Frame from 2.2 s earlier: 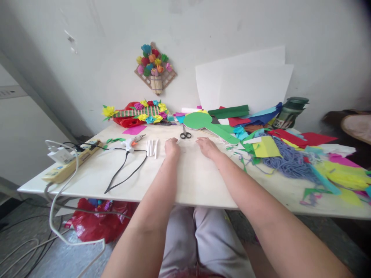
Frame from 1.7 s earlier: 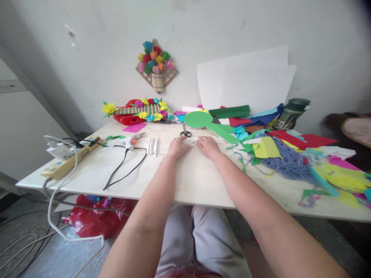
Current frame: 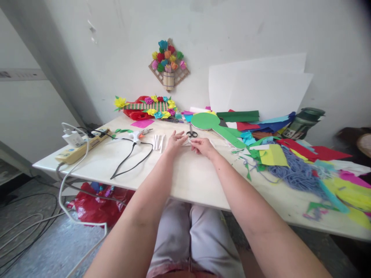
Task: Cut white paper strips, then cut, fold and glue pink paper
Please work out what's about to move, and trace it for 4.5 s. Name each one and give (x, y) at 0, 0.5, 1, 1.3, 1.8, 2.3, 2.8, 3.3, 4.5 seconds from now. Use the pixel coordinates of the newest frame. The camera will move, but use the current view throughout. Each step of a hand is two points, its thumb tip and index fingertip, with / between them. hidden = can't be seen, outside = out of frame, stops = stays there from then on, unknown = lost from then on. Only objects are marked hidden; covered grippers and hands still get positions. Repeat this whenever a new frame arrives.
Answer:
left hand: (188, 137)/(188, 139) (187, 136)/(187, 139) (186, 132)/(185, 135) (173, 128)/(173, 131) (177, 130)/(176, 134) (177, 138)/(174, 136) (177, 132)/(176, 138) (185, 133)/(182, 143) (189, 134)/(187, 139)

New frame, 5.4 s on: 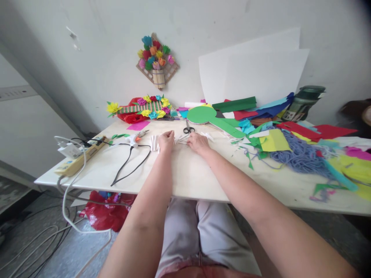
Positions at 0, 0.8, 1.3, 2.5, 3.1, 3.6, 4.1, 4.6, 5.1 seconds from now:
left hand: (173, 131)/(174, 132) (179, 131)/(179, 140) (179, 131)/(180, 140) (180, 128)/(181, 138) (183, 128)/(183, 137) (177, 130)/(177, 136) (180, 138)/(177, 142) (182, 131)/(181, 141) (183, 132)/(181, 141)
right hand: (187, 143)/(187, 144) (188, 138)/(186, 139) (186, 141)/(185, 137) (187, 133)/(189, 138) (186, 133)/(187, 138) (194, 134)/(194, 138) (192, 143)/(194, 143) (190, 137)/(190, 138) (188, 138)/(187, 138)

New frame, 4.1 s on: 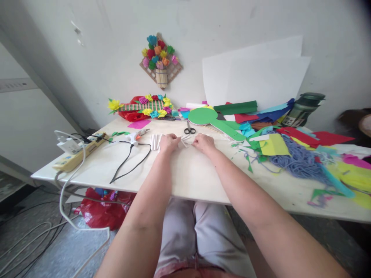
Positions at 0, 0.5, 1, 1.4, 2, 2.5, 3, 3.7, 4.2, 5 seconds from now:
left hand: (181, 138)/(178, 142) (183, 131)/(182, 141) (184, 132)/(182, 141) (183, 131)/(182, 140) (184, 132)/(183, 140) (187, 133)/(185, 141) (183, 131)/(182, 139) (176, 132)/(176, 136) (182, 141)/(182, 141) (184, 135)/(184, 137)
right hand: (193, 143)/(194, 144) (191, 138)/(191, 138) (189, 139)/(188, 138) (187, 138)/(187, 139) (190, 133)/(188, 139) (188, 138)/(190, 141) (186, 138)/(188, 140) (191, 140)/(189, 140) (188, 144)/(188, 144) (196, 135)/(195, 128)

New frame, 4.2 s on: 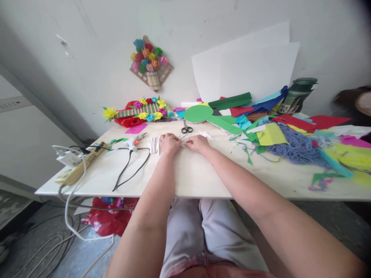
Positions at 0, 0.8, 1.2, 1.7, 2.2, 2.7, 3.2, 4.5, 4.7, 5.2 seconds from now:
left hand: (180, 141)/(180, 142) (181, 135)/(181, 137) (181, 131)/(182, 137) (182, 132)/(182, 139) (181, 131)/(181, 136) (180, 131)/(180, 134) (181, 132)/(181, 134) (175, 140)/(174, 137) (176, 139)/(175, 136) (177, 139)/(175, 137)
right hand: (186, 143)/(187, 144) (193, 134)/(191, 126) (190, 138)/(189, 136) (188, 139)/(188, 137) (184, 138)/(187, 141) (187, 136)/(187, 140) (185, 137)/(189, 139) (191, 137)/(191, 138) stops

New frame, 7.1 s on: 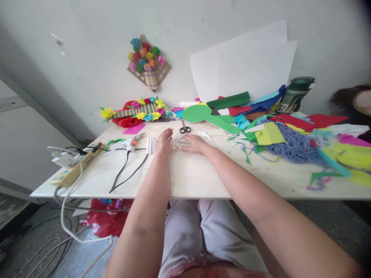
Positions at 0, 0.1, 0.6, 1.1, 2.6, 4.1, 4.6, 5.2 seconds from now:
bunch of long white paper rolls: (151, 146) (151, 146) (151, 146) (151, 146) (159, 138) (158, 140) (160, 140) (163, 140)
bunch of short white paper rolls: (177, 144) (178, 144) (178, 143) (181, 142) (181, 142) (174, 141) (173, 140) (173, 137)
left hand: (168, 133)/(171, 127) (169, 133)/(172, 128) (168, 132)/(173, 125) (168, 131)/(174, 127) (161, 142)/(161, 134) (161, 132)/(159, 133) unknown
right hand: (180, 148)/(183, 137) (180, 149)/(181, 138) (183, 142)/(180, 136) (188, 144)/(189, 142) (187, 133)/(186, 132) (180, 136)/(176, 133) stops

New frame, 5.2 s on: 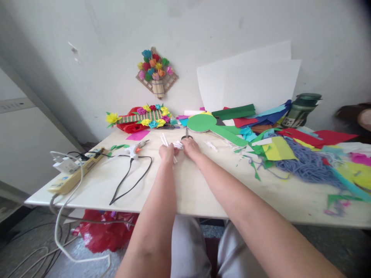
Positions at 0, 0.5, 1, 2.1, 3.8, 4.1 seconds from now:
bunch of long white paper rolls: (168, 148) (167, 147) (166, 148) (179, 141) (181, 151) hidden
bunch of short white paper rolls: (179, 146) (179, 145) (177, 145) (182, 139) (189, 154) hidden
small white paper roll: (212, 147) (212, 147) (212, 147) (198, 132) hidden hidden
left hand: (173, 144)/(172, 143) (171, 144)/(171, 144) (169, 142)/(170, 143) (185, 145)/(183, 146) (180, 136)/(185, 140) unknown
right hand: (183, 144)/(180, 143) (186, 151)/(181, 144) (184, 142)/(180, 141) (203, 135)/(198, 131) (195, 140)/(194, 147) (196, 143)/(195, 146)

